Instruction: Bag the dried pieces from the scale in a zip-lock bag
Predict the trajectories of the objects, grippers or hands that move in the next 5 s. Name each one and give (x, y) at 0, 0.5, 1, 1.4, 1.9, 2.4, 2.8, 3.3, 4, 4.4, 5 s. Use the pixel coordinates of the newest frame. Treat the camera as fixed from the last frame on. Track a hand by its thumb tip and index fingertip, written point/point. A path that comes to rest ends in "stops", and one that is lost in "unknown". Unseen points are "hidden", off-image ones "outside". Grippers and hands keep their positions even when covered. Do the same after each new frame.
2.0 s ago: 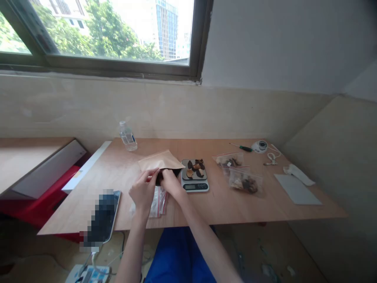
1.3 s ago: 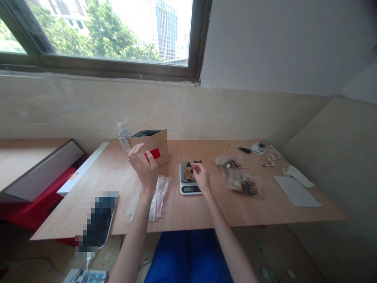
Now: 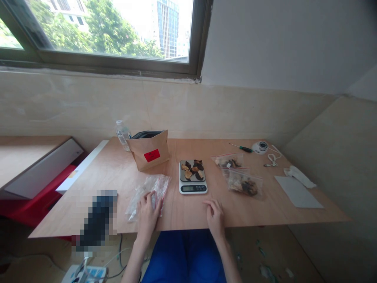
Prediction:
clear zip-lock bag with red seal: (153, 197) (157, 190) (167, 191) (178, 197) (173, 199) (172, 191) stops
handful of dried brown pieces: (190, 172) (190, 172) (190, 172) (190, 172) (190, 172) (190, 172) (190, 176) (190, 174) (191, 170) (189, 167) (179, 176)
left hand: (160, 199)/(156, 193) (162, 200)/(162, 196) (178, 208)/(179, 195) (175, 210)/(180, 205) (156, 200)/(158, 202) (165, 191)/(165, 193) (168, 191)/(167, 191) (165, 192)/(165, 194) stops
right hand: (210, 206)/(203, 204) (181, 202)/(178, 196) (182, 201)/(176, 198) (180, 205)/(179, 206) (191, 195)/(191, 198) (201, 176)/(201, 173) (185, 176)/(185, 170) (188, 177)/(188, 172) (186, 169)/(186, 164) (185, 167)/(183, 165) (176, 179)/(172, 167)

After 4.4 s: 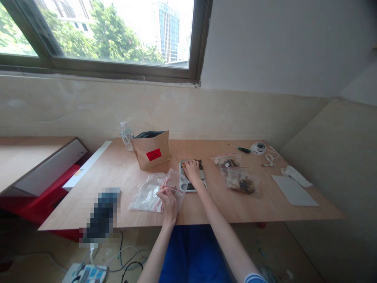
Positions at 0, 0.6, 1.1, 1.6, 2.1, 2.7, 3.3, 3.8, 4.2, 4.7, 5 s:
clear zip-lock bag with red seal: (173, 189) (172, 189) (173, 189) (173, 189) (173, 190) (174, 190) (175, 190) (174, 191) (177, 190) (188, 194) (189, 193)
handful of dried brown pieces: (188, 167) (179, 174) (173, 184) (173, 184) (173, 183) (174, 185) (175, 185) (174, 185) (175, 186) (187, 195) (187, 196)
small handful of dark dried pieces: (199, 166) (199, 166) (196, 167) (196, 170) (199, 168) (183, 187) (178, 192) (177, 193) (179, 194) (193, 198) (194, 197)
left hand: (166, 189)/(166, 191) (165, 189)/(165, 191) (165, 189)/(165, 191) (165, 189)/(165, 190) (165, 189)/(165, 191) (166, 190)/(165, 192) (166, 189)/(166, 192) (163, 190)/(163, 192) (169, 191)/(170, 190) (176, 185)/(178, 182) (171, 185)/(172, 186)
right hand: (185, 167)/(183, 164) (176, 177)/(173, 165) (193, 168)/(194, 162) (197, 171)/(194, 167) (198, 166)/(198, 165) (178, 192)/(177, 188) (196, 164)/(194, 162) (189, 180)/(189, 173) (184, 191)/(187, 182) (199, 190)/(190, 187) (203, 190)/(201, 191)

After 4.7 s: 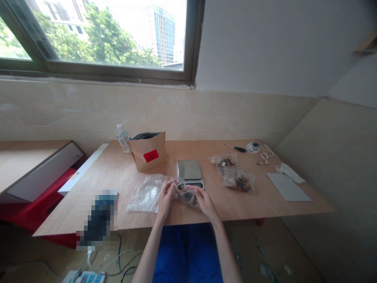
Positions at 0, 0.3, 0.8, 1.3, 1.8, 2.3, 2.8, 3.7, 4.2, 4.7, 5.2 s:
clear zip-lock bag with red seal: (186, 193) (186, 193) (188, 193) (189, 194) (186, 195) (186, 196) (185, 197) (185, 198) (185, 199) (213, 200) (238, 190)
handful of dried brown pieces: (184, 195) (185, 195) (186, 195) (187, 196) (184, 196) (182, 197) (181, 198) (182, 199) (183, 201) (212, 204) (238, 193)
small handful of dark dried pieces: (190, 197) (192, 196) (194, 195) (195, 195) hidden hidden hidden (190, 199) (192, 201) (221, 203) (244, 192)
left hand: (174, 185)/(175, 182) (169, 186)/(170, 187) (170, 188)/(170, 187) (169, 190)/(169, 189) (173, 193)/(174, 193) (175, 194)/(178, 192) (175, 193)/(176, 193) (170, 192)/(171, 193) (169, 192)/(170, 194) (183, 191)/(187, 190) (145, 157)/(142, 153)
right hand: (196, 189)/(188, 187) (200, 189)/(198, 190) (207, 190)/(203, 188) (208, 190)/(206, 189) (177, 192)/(176, 194) (183, 188)/(179, 193) (182, 189)/(181, 193) (189, 189)/(189, 194) (199, 189)/(195, 192) (226, 187)/(223, 192) (240, 190)/(251, 183)

